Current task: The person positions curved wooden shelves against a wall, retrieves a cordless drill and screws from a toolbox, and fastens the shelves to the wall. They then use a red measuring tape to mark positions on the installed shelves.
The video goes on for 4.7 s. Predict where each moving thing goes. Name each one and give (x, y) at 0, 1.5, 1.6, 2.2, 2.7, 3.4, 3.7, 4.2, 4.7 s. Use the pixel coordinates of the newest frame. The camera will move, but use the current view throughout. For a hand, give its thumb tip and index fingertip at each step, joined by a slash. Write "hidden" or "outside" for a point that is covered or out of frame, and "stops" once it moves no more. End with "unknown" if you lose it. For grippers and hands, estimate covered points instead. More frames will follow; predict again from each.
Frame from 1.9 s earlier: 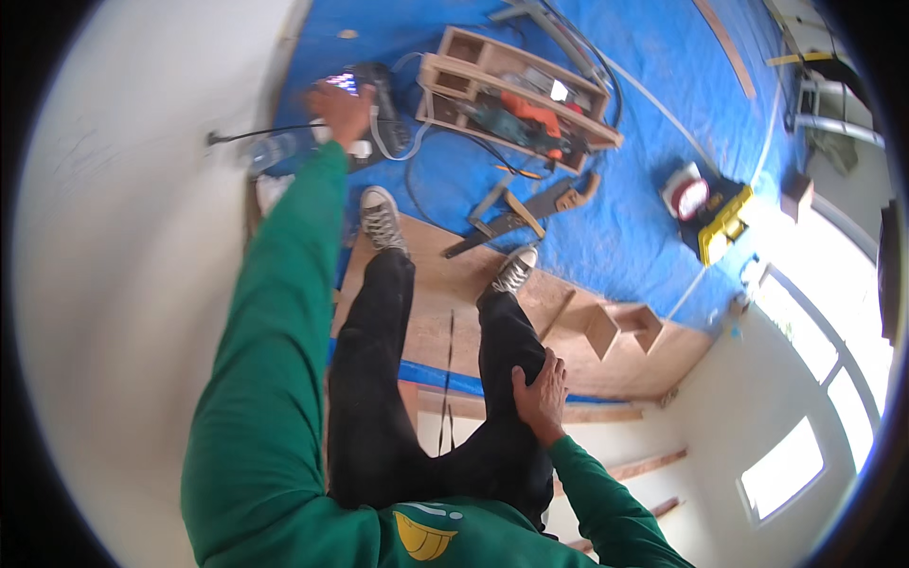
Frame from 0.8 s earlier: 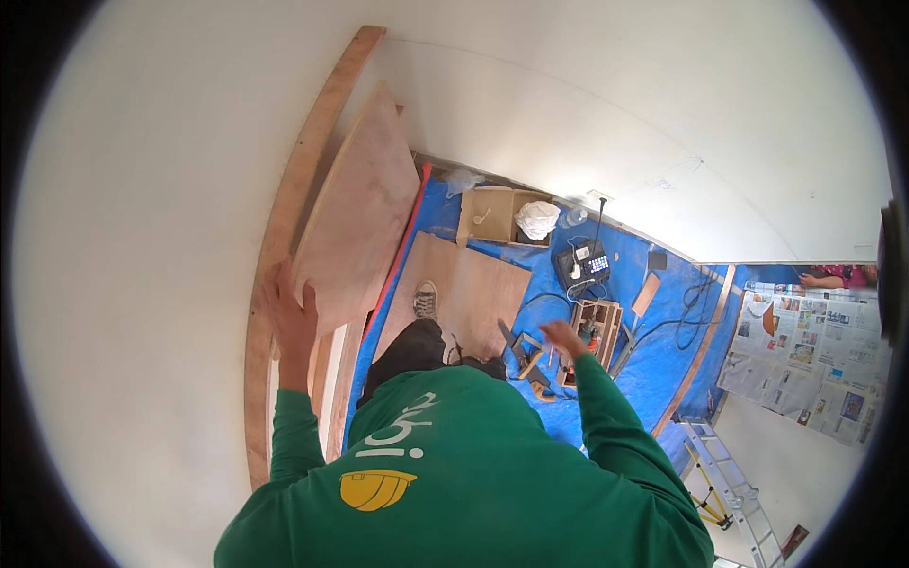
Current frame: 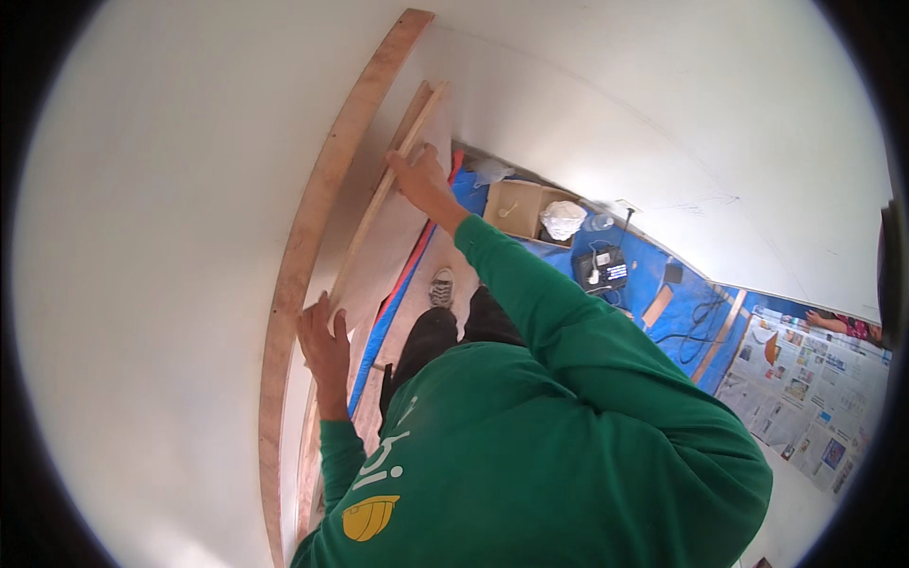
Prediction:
plywood panel: (376, 241) (392, 225) (392, 225) (392, 225) (392, 225) (392, 225) (392, 225) (383, 226) (392, 225)
left hand: (340, 314)/(326, 295) (270, 340)/(283, 336) (269, 334)/(283, 329) (348, 150)/(387, 134) (410, 65)/(426, 60) (404, 60)/(419, 49) (404, 56)/(424, 48) (330, 372)/(338, 388) (338, 329)/(329, 331)
right hand: (391, 156)/(424, 151) (440, 32)/(449, 51) (437, 28)/(443, 49) (423, 29)/(416, 46) (425, 32)/(419, 44) (428, 24)/(421, 36) (429, 26)/(422, 36) (416, 59)/(416, 77) (412, 105)/(414, 89)

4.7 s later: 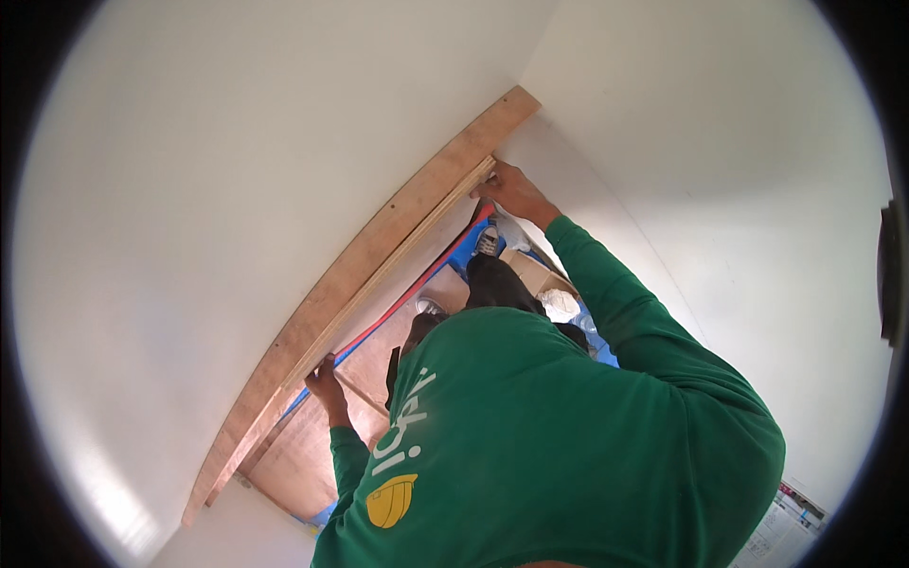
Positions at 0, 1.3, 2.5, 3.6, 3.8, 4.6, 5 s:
plywood panel: (405, 267) (405, 246) (424, 218) (426, 220) (427, 222) (416, 221) (414, 224)
left hand: (329, 354)/(319, 350) (301, 320)/(312, 304) (313, 311)/(313, 299) (502, 143)/(515, 110) (498, 139)/(511, 108) (486, 115)/(515, 86) (475, 125)/(521, 93)
right hand: (474, 190)/(481, 168) (491, 137)/(505, 138) (495, 195)/(498, 193) (504, 413)/(503, 414) (487, 396)/(487, 400) (435, 388)/(434, 385) (430, 388)/(428, 383)

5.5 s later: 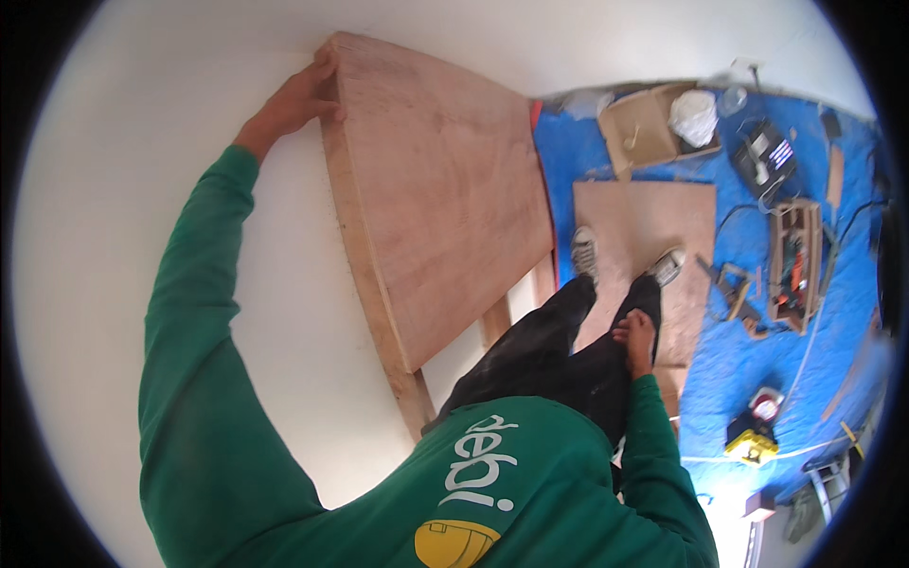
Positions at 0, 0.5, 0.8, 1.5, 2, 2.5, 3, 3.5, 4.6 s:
plywood panel: (440, 185) (459, 170) (457, 166) (466, 160) (475, 188) (499, 182) (516, 176) (508, 161) (507, 117)
left hand: (338, 109)/(335, 54) (373, 128)/(365, 102) (389, 176)/(369, 150) (401, 163)/(386, 140) (409, 158)/(397, 133) (451, 146)/(436, 120) (472, 142)/(455, 113) (465, 145)/(448, 114) (356, 193)/(377, 159)
right hand: (631, 313)/(630, 310) (703, 331)/(701, 329) (697, 349)/(699, 347) (534, 262)/(546, 240) (609, 246)/(612, 235) (642, 241)/(643, 230) (655, 247)/(656, 236) (655, 249)/(654, 238) (339, 35)/(374, 43)

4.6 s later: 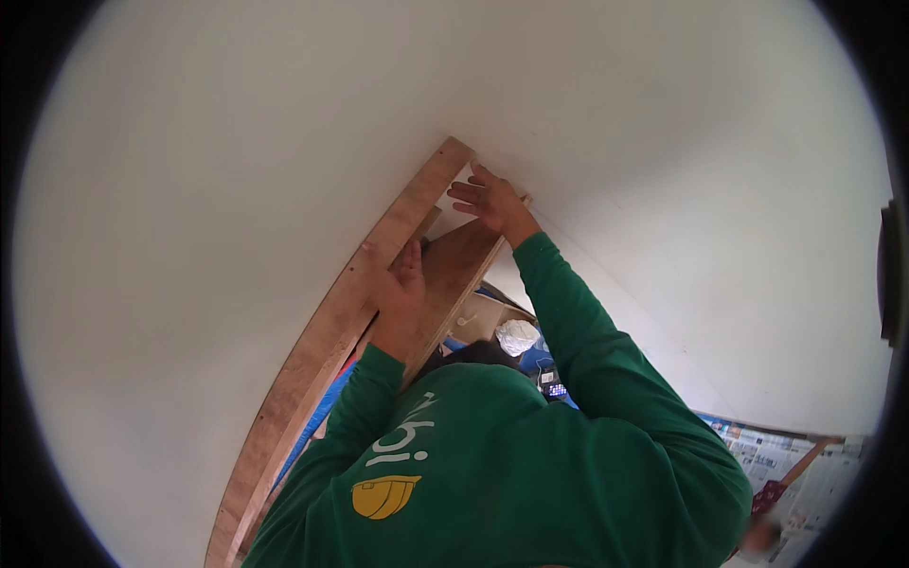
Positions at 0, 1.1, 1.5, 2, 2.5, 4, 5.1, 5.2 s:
plywood panel: (454, 284) (454, 284) (454, 284) (454, 284) (388, 269) (378, 304) (369, 297) (371, 295)
left hand: (363, 245)/(383, 232) (431, 220)/(427, 209) (426, 201)/(434, 192) (413, 215)/(431, 220) (351, 317)/(341, 295) (361, 308)/(368, 273) (432, 194)/(444, 162) (429, 194)/(443, 161)
right hand: (474, 161)/(463, 173) (439, 161)/(434, 171) (438, 166)/(432, 171) (466, 187)/(461, 195) (414, 226)/(433, 217) (487, 440)/(498, 426) (483, 455)/(488, 446) (490, 453)/(495, 445)

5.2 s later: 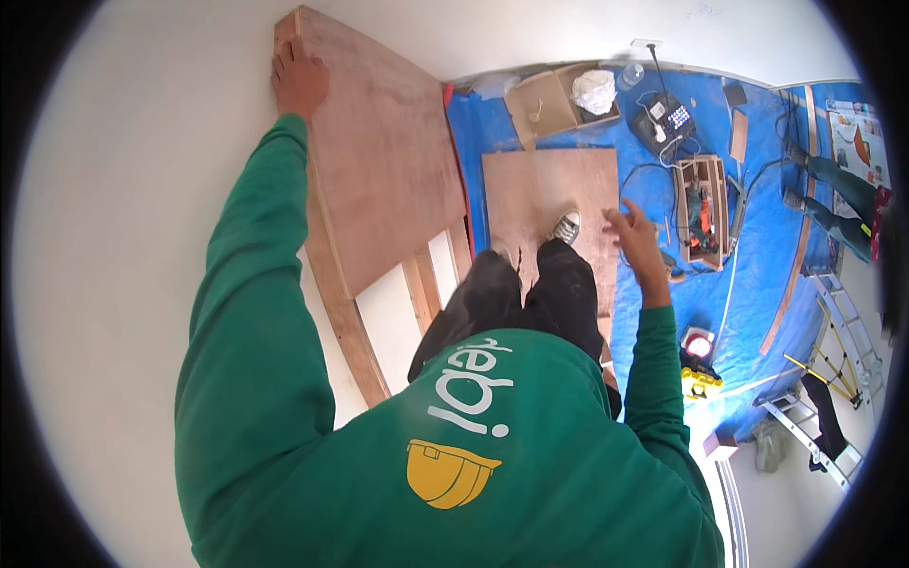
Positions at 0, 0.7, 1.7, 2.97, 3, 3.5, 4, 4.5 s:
plywood panel: (384, 156) (382, 160) (417, 206) (415, 210) (416, 210) (381, 149) (373, 129) (373, 129)
left hand: (317, 55)/(296, 33) (330, 120)/(310, 93) (388, 338)/(408, 321) (358, 316)/(399, 303) (359, 313)/(400, 300) (367, 220)/(321, 197) (479, 216)/(483, 177) (525, 259)/(529, 216)
right hand: (614, 210)/(622, 199) (365, 269)/(372, 233) (333, 139)/(316, 114) (329, 159)/(321, 113) (329, 159)/(324, 112) (618, 270)/(630, 249) (617, 437)/(610, 431) (591, 411)/(589, 402)

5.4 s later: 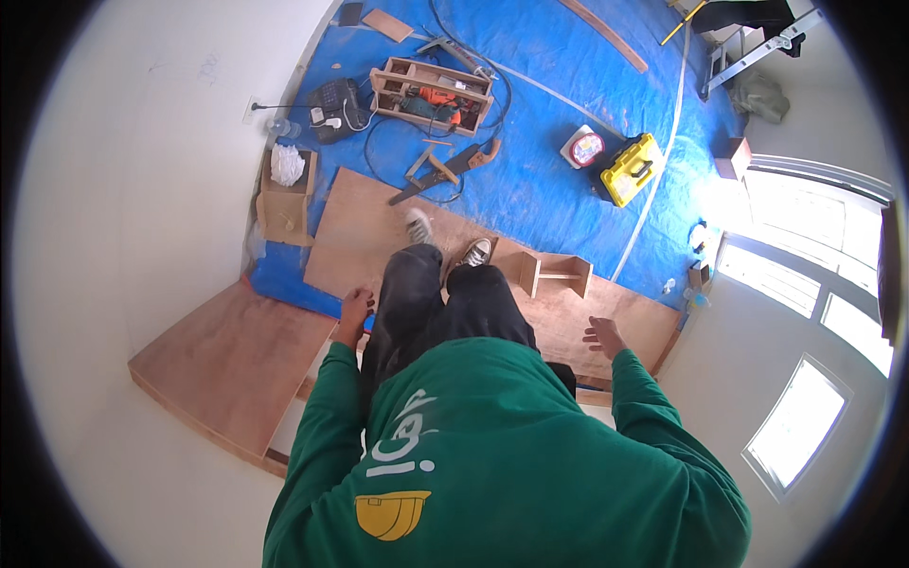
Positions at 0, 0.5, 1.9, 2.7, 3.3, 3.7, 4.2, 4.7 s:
orange cordless drill: hidden hidden (703, 238) (703, 238) (703, 238) (698, 240) (706, 238) (678, 251)
left hand: (367, 288)/(370, 288) (418, 185)/(418, 184) (509, 161)/(498, 165) (655, 214)/(642, 209) (658, 233)/(648, 230) (666, 265)/(658, 260) (654, 214)/(642, 203) (644, 193)/(632, 180)
right hand: (587, 313)/(586, 316) (543, 248)/(548, 243) (616, 291)/(603, 299) (695, 312)/(685, 318) (704, 251)/(706, 259) (690, 249)/(688, 250) (708, 250)/(705, 248) (682, 263)/(682, 264)

